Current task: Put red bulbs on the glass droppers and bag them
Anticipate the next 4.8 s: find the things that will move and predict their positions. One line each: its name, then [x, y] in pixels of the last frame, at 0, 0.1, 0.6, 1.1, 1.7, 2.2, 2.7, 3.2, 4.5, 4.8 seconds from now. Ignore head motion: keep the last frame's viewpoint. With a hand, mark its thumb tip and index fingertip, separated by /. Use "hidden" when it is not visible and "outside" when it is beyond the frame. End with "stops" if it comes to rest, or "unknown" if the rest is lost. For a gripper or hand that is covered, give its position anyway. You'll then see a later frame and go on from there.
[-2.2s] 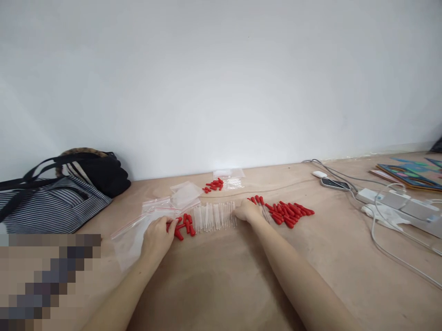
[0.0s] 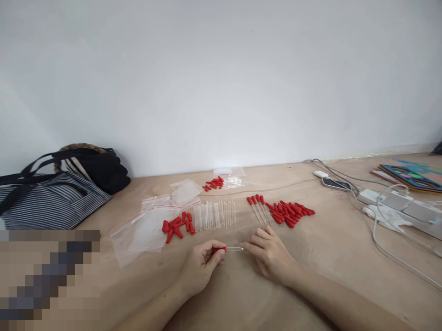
red rubber bulb: [220, 250] [220, 250] [221, 251] [221, 253] [220, 250] [228, 229] [245, 200] stops
clear glass dropper tube: [236, 248] [236, 248] [237, 250] [237, 252] [236, 250] [241, 237] [248, 208] [252, 214] stops
left hand: [224, 251]/[227, 251] [224, 252]/[227, 251] [225, 253]/[229, 253] [228, 255]/[231, 253] [226, 257]/[228, 243] [220, 249]/[221, 233] [212, 243]/[214, 244] [182, 222]/[182, 222] [177, 224]/[178, 224] [179, 219]/[180, 220]
right hand: [253, 252]/[241, 250] [253, 252]/[242, 250] [251, 251]/[246, 254] [246, 252]/[242, 258] [245, 251]/[242, 256] [249, 240]/[247, 246] [250, 210]/[252, 213] [257, 219]/[260, 222] [236, 213]/[237, 214] [236, 210]/[237, 214]

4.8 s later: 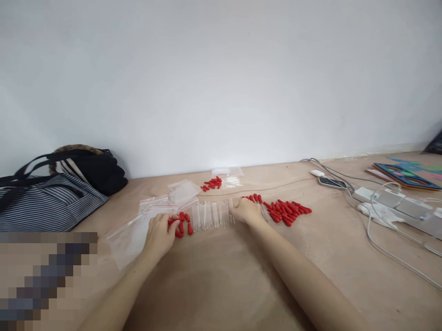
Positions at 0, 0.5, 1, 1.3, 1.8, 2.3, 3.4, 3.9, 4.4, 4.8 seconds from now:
red rubber bulb: [171, 222] [220, 242] [219, 242] [218, 243] [218, 246] [218, 247] [218, 250] [220, 247] [226, 229] [237, 202]
clear glass dropper tube: [232, 211] [237, 241] [235, 244] [234, 245] [234, 248] [234, 247] [234, 251] [235, 246] [239, 235] [241, 211]
left hand: [177, 220]/[179, 221] [223, 246]/[225, 244] [223, 245]/[223, 244] [225, 246]/[223, 244] [226, 248]/[224, 246] [227, 249]/[226, 247] [229, 254]/[226, 252] [225, 252]/[224, 249] [209, 232]/[207, 240] [180, 221]/[177, 221]
right hand: [234, 210]/[236, 214] [252, 244]/[250, 247] [248, 248]/[243, 249] [245, 249]/[240, 251] [244, 252]/[240, 254] [245, 251]/[242, 253] [241, 253]/[241, 259] [244, 248]/[244, 253] [248, 238]/[246, 242] [245, 211]/[245, 215]

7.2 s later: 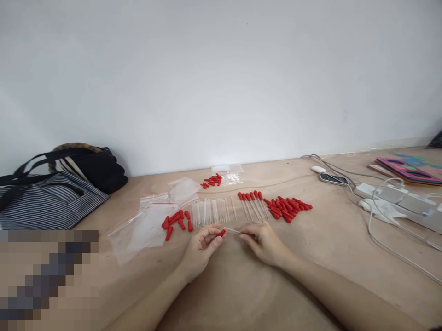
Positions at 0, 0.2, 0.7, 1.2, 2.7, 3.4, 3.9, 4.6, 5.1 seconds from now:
red rubber bulb: [222, 234] [219, 235] [217, 238] [215, 241] [214, 246] [240, 195] stops
clear glass dropper tube: [233, 231] [235, 233] [234, 238] [232, 241] [231, 245] [245, 206] [244, 205] [245, 207] [246, 209]
red rubber bulb: hidden hidden hidden hidden hidden hidden hidden [177, 222] [200, 224]
clear glass dropper tube: hidden hidden hidden hidden hidden hidden hidden [233, 203] [236, 231]
left hand: [224, 239]/[222, 237] [222, 240]/[221, 236] [223, 242]/[222, 237] [223, 243]/[223, 238] [226, 250]/[225, 246] [192, 222]/[192, 222] [180, 223]/[174, 219] [182, 222]/[177, 224] [201, 224]/[205, 219]
right hand: [243, 236]/[238, 239] [247, 235]/[241, 238] [243, 240]/[236, 241] [243, 246]/[239, 250] [240, 247]/[241, 252] [255, 205]/[254, 211] [242, 206]/[244, 209] [238, 206]/[241, 210] [251, 228]/[243, 230]

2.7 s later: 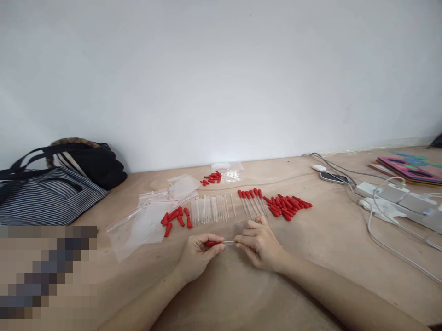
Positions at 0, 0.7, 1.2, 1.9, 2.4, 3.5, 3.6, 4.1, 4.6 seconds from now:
red rubber bulb: [213, 244] [239, 193] stops
clear glass dropper tube: [230, 243] [244, 204] [243, 203] [244, 205] stops
red rubber bulb: hidden hidden hidden [176, 219] [199, 221] [221, 232] [221, 232] [218, 238] [218, 246]
clear glass dropper tube: hidden hidden hidden [232, 201] [235, 228] [236, 231] [236, 232] [233, 238] [234, 245]
left hand: [224, 247]/[224, 244] [191, 219]/[191, 219] [179, 220]/[173, 216] [181, 219]/[176, 221] [200, 221]/[204, 217] [221, 233]/[217, 230] [222, 233]/[217, 231] [226, 242]/[224, 237] [225, 249]/[227, 250]
right hand: [239, 244]/[240, 249] [254, 203]/[254, 209] [241, 204]/[244, 207] [237, 204]/[240, 208] [250, 226]/[243, 228] [245, 230]/[241, 234] [244, 232]/[239, 234] [242, 241]/[239, 241] [243, 245]/[240, 248]

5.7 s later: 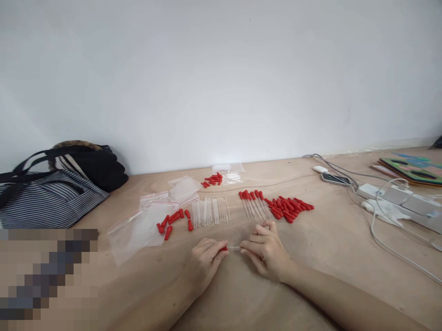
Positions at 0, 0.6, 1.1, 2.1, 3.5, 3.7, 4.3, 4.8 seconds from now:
red rubber bulb: [224, 248] [225, 250] [220, 243] [218, 237] [238, 194] stops
clear glass dropper tube: [235, 248] [235, 250] [235, 242] [233, 240] hidden hidden [244, 208] [244, 208]
red rubber bulb: [190, 225] [190, 225] [190, 225] [190, 225] [187, 222] [186, 222] [216, 235] [218, 240]
clear glass dropper tube: hidden hidden hidden [227, 210] [226, 209] [226, 210] [231, 220] [235, 238]
left hand: [227, 253]/[231, 245] [226, 254]/[236, 249] [228, 243]/[227, 242] [224, 247]/[221, 228] [189, 222]/[184, 228] [187, 223]/[184, 232] [216, 238]/[219, 235] [219, 243]/[224, 241]
right hand: [244, 250]/[243, 252] [248, 251]/[240, 253] [242, 242]/[243, 252] [241, 242]/[238, 245] [227, 208]/[230, 207] [228, 207]/[229, 207] [243, 225]/[240, 224] [253, 240]/[241, 237]

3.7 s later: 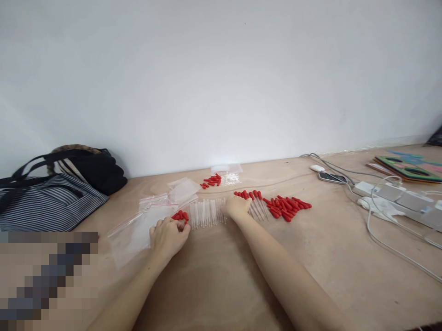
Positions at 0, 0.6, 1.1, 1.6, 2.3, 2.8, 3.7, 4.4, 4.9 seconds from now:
red rubber bulb: [186, 223] [216, 236] [218, 241] [218, 243] [221, 246] [222, 246] [217, 240] [219, 245] [222, 246]
clear glass dropper tube: [225, 211] [230, 220] [234, 238] [233, 241] [233, 246] [234, 246] [232, 239] [233, 246] [234, 246]
left hand: [187, 225]/[184, 233] [216, 239]/[218, 236] [219, 243]/[224, 241] [221, 244]/[224, 241] [221, 246]/[227, 244] [221, 247]/[226, 247] [221, 241]/[224, 239] [221, 245]/[224, 247] [223, 246]/[226, 248]
right hand: [227, 208]/[229, 208] [242, 225]/[240, 224] [253, 239]/[240, 237] [244, 247]/[238, 244] [244, 251]/[239, 250] [247, 246]/[240, 245] [243, 243]/[239, 242] [243, 249]/[241, 251] [243, 249]/[242, 254]

